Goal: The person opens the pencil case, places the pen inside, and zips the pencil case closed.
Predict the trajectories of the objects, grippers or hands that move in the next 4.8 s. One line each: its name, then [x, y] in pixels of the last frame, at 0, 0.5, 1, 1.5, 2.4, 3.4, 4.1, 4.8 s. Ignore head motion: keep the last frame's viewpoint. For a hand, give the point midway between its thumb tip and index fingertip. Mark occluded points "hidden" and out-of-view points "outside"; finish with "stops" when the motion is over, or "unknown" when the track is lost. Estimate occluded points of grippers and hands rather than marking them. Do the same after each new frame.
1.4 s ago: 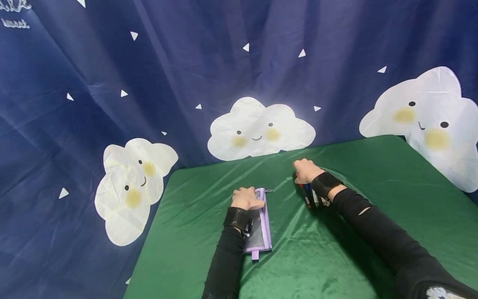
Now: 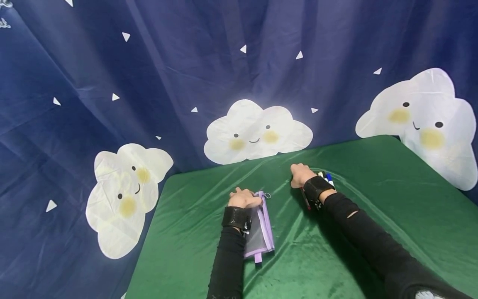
red pen: [304, 195] [304, 192] [304, 188] [302, 182] [300, 182] [297, 180] [289, 179] [286, 179]
right hand: [296, 181] [295, 180] [298, 176] [300, 173] [297, 171] [293, 168] [285, 165] [281, 165]

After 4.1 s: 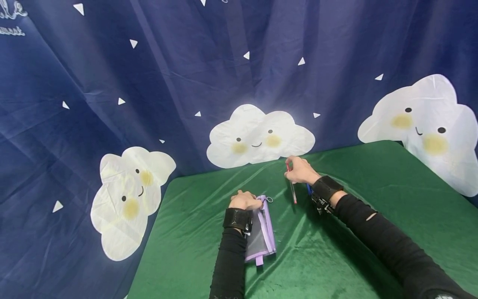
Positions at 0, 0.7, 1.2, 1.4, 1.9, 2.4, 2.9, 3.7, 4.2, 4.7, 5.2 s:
red pen: [291, 183] [288, 183] [288, 183] [287, 183] [286, 184] [282, 184] [279, 185] [274, 189] [273, 193] [271, 198] [268, 202]
right hand: [287, 169] [283, 169] [282, 169] [282, 169] [282, 169] [279, 169] [276, 170] [274, 174] [274, 177] [272, 182] [269, 187]

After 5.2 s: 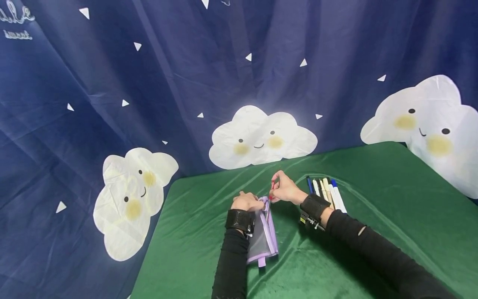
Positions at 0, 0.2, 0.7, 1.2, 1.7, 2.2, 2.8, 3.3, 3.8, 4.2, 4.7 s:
red pen: [270, 203] [270, 204] [268, 207] [267, 212] [266, 216] [265, 220] [264, 221] [262, 223] [259, 226] [255, 229] [255, 231]
right hand: [271, 188] [271, 190] [271, 193] [270, 197] [268, 200] [268, 203] [268, 205] [266, 208] [264, 211] [261, 213] [261, 214]

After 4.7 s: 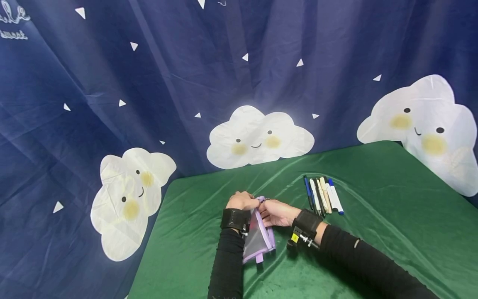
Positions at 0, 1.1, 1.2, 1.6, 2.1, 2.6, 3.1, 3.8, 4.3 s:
right hand: [258, 214] [253, 214] [253, 213] [253, 213] [252, 214] [252, 215] [243, 220] [247, 227] [247, 229]

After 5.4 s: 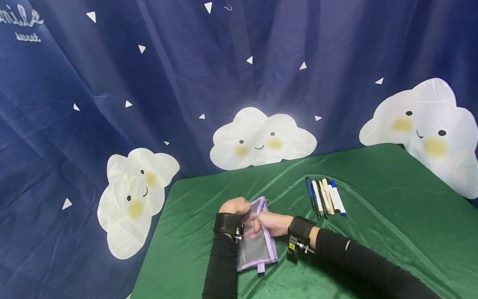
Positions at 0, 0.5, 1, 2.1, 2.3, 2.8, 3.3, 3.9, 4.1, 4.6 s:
right hand: [250, 229] [246, 222] [253, 214] [263, 213] [269, 204] [285, 183] [297, 173] [306, 171] stops

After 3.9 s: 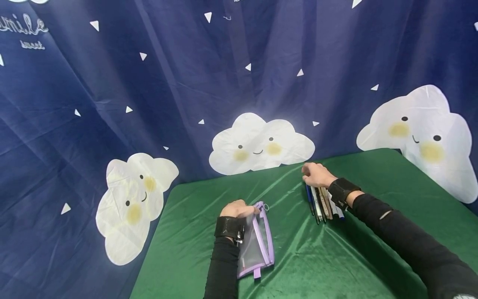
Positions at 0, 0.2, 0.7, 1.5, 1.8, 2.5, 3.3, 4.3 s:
blue pen: [311, 202] [311, 202] [311, 202] [311, 202] [311, 202] [309, 200] [305, 191] [301, 186]
right hand: [304, 175] [304, 176] [305, 178] [305, 185] [306, 183] [304, 185] [303, 179] [301, 171]

